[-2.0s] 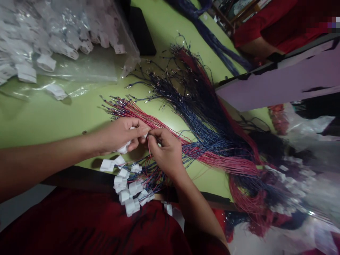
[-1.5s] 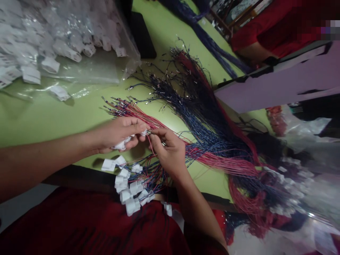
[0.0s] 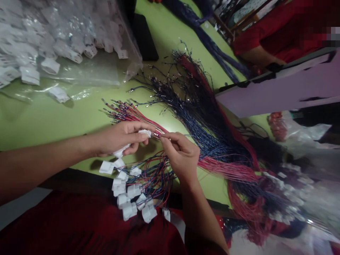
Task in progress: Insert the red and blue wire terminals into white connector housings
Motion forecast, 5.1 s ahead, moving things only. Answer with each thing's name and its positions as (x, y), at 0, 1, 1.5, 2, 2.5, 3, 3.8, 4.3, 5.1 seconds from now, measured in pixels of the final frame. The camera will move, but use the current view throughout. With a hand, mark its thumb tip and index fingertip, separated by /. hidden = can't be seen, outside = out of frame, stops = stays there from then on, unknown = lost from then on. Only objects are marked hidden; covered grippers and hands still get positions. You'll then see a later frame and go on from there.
red wire with terminal: (158, 135) (151, 139) (156, 140) (157, 142) (158, 148) (156, 148) (155, 145) (156, 145) (156, 148)
blue wire with terminals: hidden hidden (197, 121) (185, 123) (169, 127) (160, 135) (159, 140) (156, 140) (158, 138)
right hand: (163, 138)/(159, 138) (152, 143)/(145, 145) (198, 121)/(194, 122) unknown

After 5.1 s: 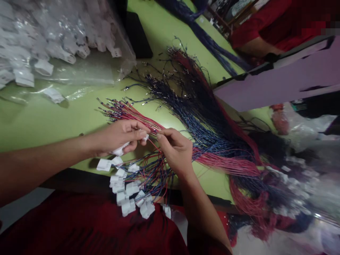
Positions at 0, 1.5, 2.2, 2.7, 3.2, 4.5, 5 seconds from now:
white connector housing: (145, 137) (157, 199) stops
white connector housing: hidden (138, 136) (142, 132) (144, 131) (147, 137) stops
white connector housing: hidden (123, 144) (128, 143) (128, 143) hidden (129, 143) (130, 145)
red wire with terminal: hidden (167, 129) (156, 132) (154, 136) (153, 141) (157, 140) (156, 146)
blue wire with terminals: hidden hidden hidden hidden hidden (160, 123) (158, 137)
left hand: (147, 133)/(148, 135) (140, 143)/(146, 137) (148, 134)/(145, 132) (150, 134)/(147, 128) (151, 139)/(149, 134) (147, 135)/(148, 133) (149, 136)/(150, 135)
right hand: (159, 134)/(157, 138) (170, 131)/(166, 133) (161, 134)/(159, 136) (161, 138)/(156, 140) (157, 141)/(152, 147) (162, 130)/(160, 125) (162, 138)/(161, 141)

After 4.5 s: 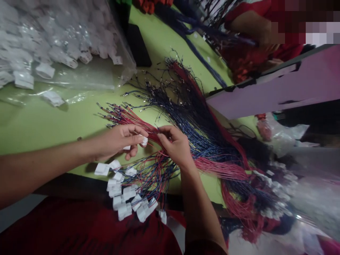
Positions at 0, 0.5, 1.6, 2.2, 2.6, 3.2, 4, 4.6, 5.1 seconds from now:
red wire with terminal: (154, 145) (153, 150) (151, 146) (152, 148) (149, 152) (151, 149) stops
blue wire with terminals: (157, 128) (155, 142) (154, 140) (153, 142) (148, 143) (153, 139) (150, 143) (149, 140) (149, 140)
left hand: (145, 140)/(146, 137) (146, 141)/(148, 140) (145, 136)/(144, 134) (149, 143)/(145, 139) (148, 146)/(145, 142) (145, 139)/(145, 139) (145, 136)/(138, 147) (145, 137)/(141, 142) (147, 139)/(143, 140)
right hand: (158, 135)/(157, 130) (159, 142)/(158, 146) (160, 141)/(157, 143) (158, 142)/(156, 147) (151, 144)/(151, 149) (158, 143)/(154, 147) (154, 145)/(149, 151) (153, 144)/(149, 150) (152, 143)/(148, 148)

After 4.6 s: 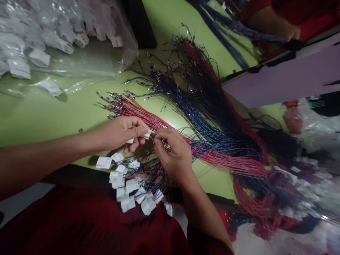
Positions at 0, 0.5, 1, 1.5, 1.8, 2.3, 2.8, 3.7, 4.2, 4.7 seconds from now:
white connector housing: (147, 134) (148, 133) (148, 134) (153, 193) stops
white connector housing: (130, 141) (130, 142) (131, 143) (132, 138) (141, 139) (142, 134) (145, 130) (147, 130) stops
red wire with terminal: hidden hidden hidden (157, 126) (157, 130) (153, 133) (154, 133) (157, 135) stops
blue wire with terminals: hidden hidden hidden hidden hidden hidden hidden (190, 116) (229, 120) (267, 112)
left hand: (149, 129)/(145, 134) (151, 131)/(147, 132) (150, 131)/(146, 135) (144, 144)/(144, 138) (145, 140)/(146, 141) (149, 139)/(150, 135) (147, 128)/(148, 125) (151, 131)/(150, 128) stops
right hand: (158, 137)/(153, 143) (157, 135)/(152, 141) (154, 135)/(149, 140) (167, 128)/(162, 131) (166, 131)/(161, 133) (154, 137)/(154, 141) (160, 136)/(156, 139) (187, 121)/(182, 123) (234, 122)/(233, 120) (277, 109)/(267, 118)

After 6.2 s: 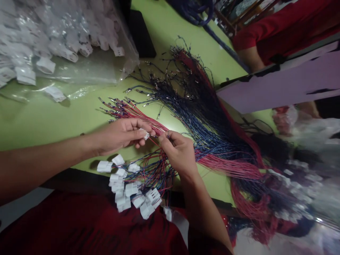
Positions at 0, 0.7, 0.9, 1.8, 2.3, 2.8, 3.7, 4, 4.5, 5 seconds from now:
handful of white connector housings: hidden hidden hidden hidden hidden hidden hidden hidden (127, 136) (135, 140)
blue wire with terminals: (158, 137) (152, 135) (152, 132) (155, 139) (153, 137) (151, 136) hidden hidden hidden hidden
right hand: (160, 136)/(161, 144) (151, 135)/(153, 145) (154, 135)/(156, 136) (158, 142)/(155, 147) (158, 139)/(153, 146) (153, 139)/(149, 149) (161, 171)/(162, 176) (165, 173)/(163, 177) (167, 153)/(167, 156) (169, 132)/(164, 135)

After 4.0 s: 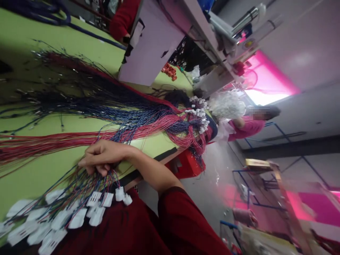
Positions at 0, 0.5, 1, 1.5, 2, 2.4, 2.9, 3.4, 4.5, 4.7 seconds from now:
handful of white connector housings: hidden (9, 169) (36, 164) (27, 160) (17, 159) (20, 158) (20, 161) (20, 161) (23, 162) (26, 161)
red wire with terminal: hidden hidden (76, 131) (44, 144) (52, 144) (52, 145) (49, 147) (55, 145) (57, 148) (60, 150)
blue wire with terminals: hidden hidden hidden hidden hidden hidden hidden (104, 113) (36, 131) (55, 138)
right hand: (73, 168)/(92, 171) (75, 151)/(81, 153) (81, 131)/(79, 137) (43, 144)/(45, 147) (61, 140)/(59, 143) (60, 143)/(56, 151) (49, 149)/(48, 156) (109, 113)/(107, 115) (35, 134)/(41, 135) (57, 139)/(63, 138)

